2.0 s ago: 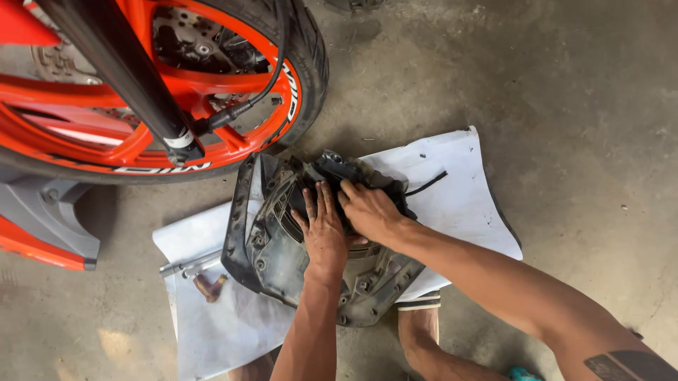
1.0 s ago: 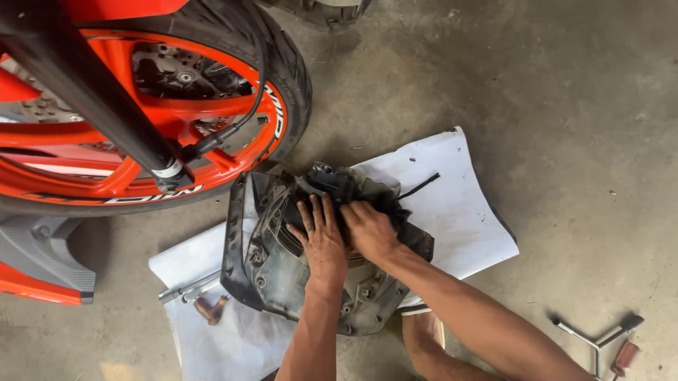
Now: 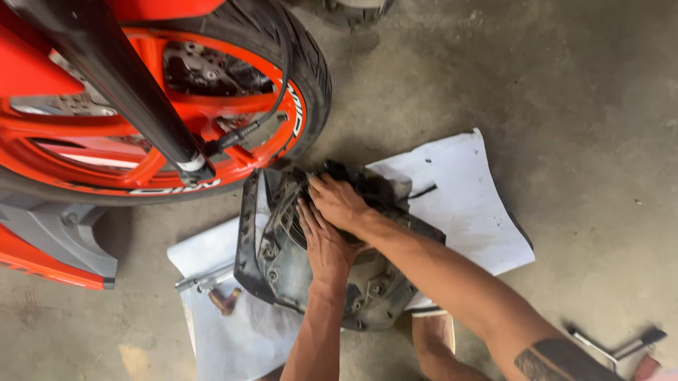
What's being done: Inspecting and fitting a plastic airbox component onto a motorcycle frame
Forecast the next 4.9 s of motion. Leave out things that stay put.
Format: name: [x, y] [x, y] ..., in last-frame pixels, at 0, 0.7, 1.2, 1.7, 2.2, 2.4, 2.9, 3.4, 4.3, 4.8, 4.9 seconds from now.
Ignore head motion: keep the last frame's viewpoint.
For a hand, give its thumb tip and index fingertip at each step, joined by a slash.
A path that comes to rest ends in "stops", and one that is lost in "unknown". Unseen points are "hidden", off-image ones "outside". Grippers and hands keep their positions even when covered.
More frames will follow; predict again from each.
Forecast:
dusty black plastic housing: [328, 251] [329, 249] [332, 246] [334, 247] [333, 249] [333, 255] [335, 249] [338, 252] [343, 259] stops
black cloth rag: [362, 188] [347, 179] [340, 176] [343, 179] [348, 180] [348, 183] [348, 179] [355, 179] stops
left hand: [377, 244]/[313, 200] [367, 241]/[313, 202] [358, 239]/[314, 203] [366, 240]/[317, 202] [374, 240]/[315, 201] [371, 243]/[316, 206] [376, 241]/[314, 203] [378, 241]/[315, 206] [381, 246]/[320, 210] [372, 245]/[315, 211] [376, 239]/[316, 207]
right hand: [317, 194]/[314, 189] [304, 177]/[307, 166] [298, 164]/[302, 154] [283, 172]/[289, 168] [294, 178]/[298, 165] [302, 189]/[300, 169] [308, 193]/[292, 173] [305, 189]/[304, 182] [316, 184]/[319, 185] [311, 184]/[308, 177] [300, 180]/[301, 172]

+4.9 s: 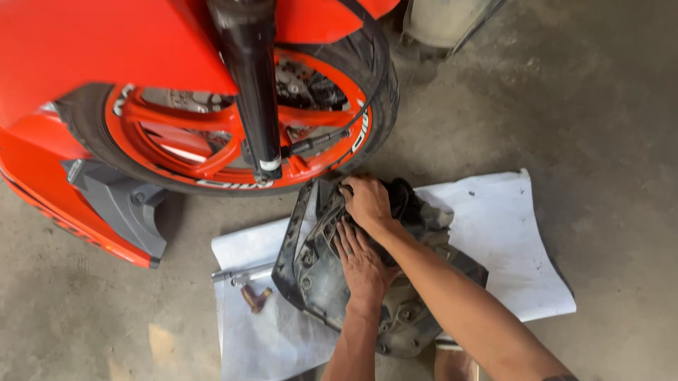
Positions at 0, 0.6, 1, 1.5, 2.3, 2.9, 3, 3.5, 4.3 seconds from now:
black cloth rag: [396, 198] [391, 193] [395, 192] [444, 209] [468, 223] [464, 205] [472, 207] [500, 202] [486, 243]
left hand: [407, 258]/[355, 220] [393, 238]/[362, 209] [411, 245]/[363, 217] [413, 260]/[357, 212] [421, 280]/[402, 214] [425, 274]/[408, 211] stops
right hand: [343, 192]/[344, 184] [344, 190]/[337, 181] [342, 192]/[341, 183] [419, 235]/[408, 230] [441, 240]/[434, 220] [441, 233]/[438, 242] [441, 237]/[449, 244] [468, 227]/[469, 232] [463, 228]/[447, 225]

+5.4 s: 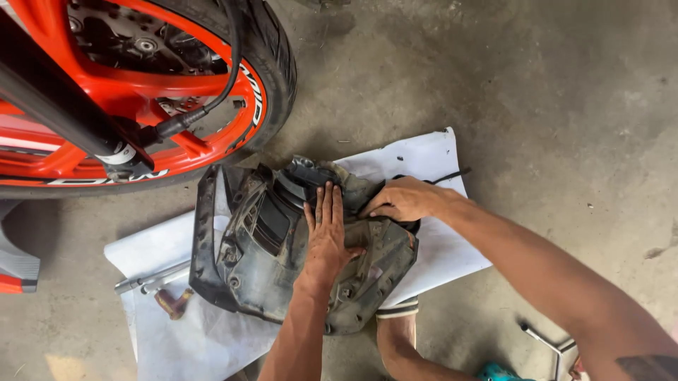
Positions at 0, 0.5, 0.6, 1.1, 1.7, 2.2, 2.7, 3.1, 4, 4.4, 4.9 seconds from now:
dusty black plastic housing: [299, 249] [297, 249] [297, 250] [293, 250] [296, 251] [322, 238] [307, 243] [299, 238] stops
black cloth rag: [405, 217] [407, 216] [414, 215] [407, 224] [393, 209] [361, 180] [332, 194] [336, 201] [329, 195] [319, 205] [318, 202]
left hand: [363, 249]/[337, 188] [360, 250]/[337, 188] [361, 251]/[336, 189] [358, 252]/[333, 189] [374, 242]/[337, 187] [371, 209]/[351, 189] [364, 234]/[371, 216] [370, 220]/[375, 203] [357, 226]/[371, 210] [364, 224]/[379, 209] [358, 219]/[366, 213]
right hand: [370, 211]/[360, 216] [377, 214]/[372, 216] [390, 204]/[380, 207] [383, 215]/[377, 217] [381, 212]/[383, 208] [397, 175]/[398, 148] [393, 223]/[395, 217] [380, 248]/[384, 247] [381, 240]/[382, 241] [382, 242]/[382, 241] [380, 242]/[384, 236]

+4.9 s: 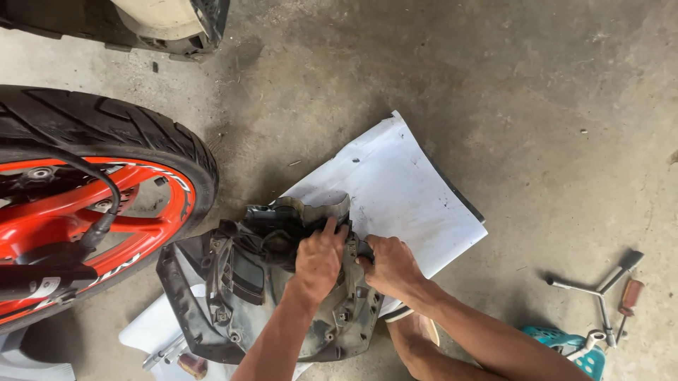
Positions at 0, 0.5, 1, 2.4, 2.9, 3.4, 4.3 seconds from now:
black cloth rag: [288, 239] [291, 240] [292, 230] [287, 248] [287, 244] [290, 248] [233, 267]
left hand: [336, 239]/[342, 231] [342, 232]/[342, 228] [342, 230]/[337, 244] [342, 236]/[345, 231] [344, 223]/[342, 226] [334, 217]/[334, 225] [305, 251]/[302, 252]
right hand: [358, 263]/[363, 251] [360, 263]/[363, 249] [361, 261]/[367, 249] [359, 261]/[361, 250] [359, 257]/[362, 247] [360, 257]/[362, 249] [355, 258]/[357, 235]

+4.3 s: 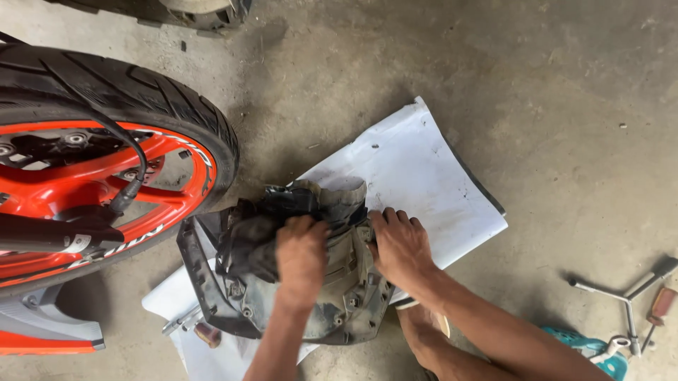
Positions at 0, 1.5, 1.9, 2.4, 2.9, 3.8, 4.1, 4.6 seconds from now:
black cloth rag: [257, 241] [308, 222] [305, 226] [319, 212] [305, 223] [306, 218] [319, 216] [309, 219]
left hand: [327, 232]/[324, 232] [366, 244]/[367, 220] [366, 235]/[373, 212] [369, 228]/[386, 184] [349, 239]/[368, 216] [355, 230]/[372, 213] [371, 222]/[386, 196] [358, 241]/[371, 211]
right hand: [376, 243]/[380, 220] [382, 246]/[383, 209] [389, 251]/[389, 203] [378, 245]/[389, 202] [378, 242]/[386, 211] [375, 242]/[387, 216] [377, 247]/[385, 213] [376, 249]/[383, 218]

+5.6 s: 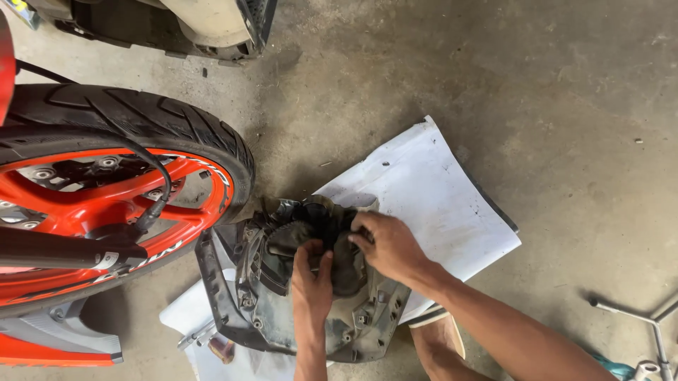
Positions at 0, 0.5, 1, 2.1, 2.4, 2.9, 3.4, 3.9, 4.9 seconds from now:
black cloth rag: [324, 243] [339, 235] [301, 264] [216, 378] [286, 272] [310, 262] [314, 251] [312, 250] [279, 238]
left hand: [333, 256]/[323, 243] [309, 251]/[310, 247] [274, 288]/[268, 280] outside/[192, 376] [338, 273]/[332, 257] [388, 249]/[387, 218] [393, 249]/[392, 217] [385, 243]/[388, 217] [320, 255]/[324, 241]
right hand: [354, 239]/[354, 233] [381, 233]/[377, 217] [316, 274]/[310, 262] [221, 348]/[207, 342] [348, 244]/[342, 221] [388, 271]/[396, 262] [390, 273]/[399, 262] [393, 270]/[400, 260] [384, 260]/[401, 245]

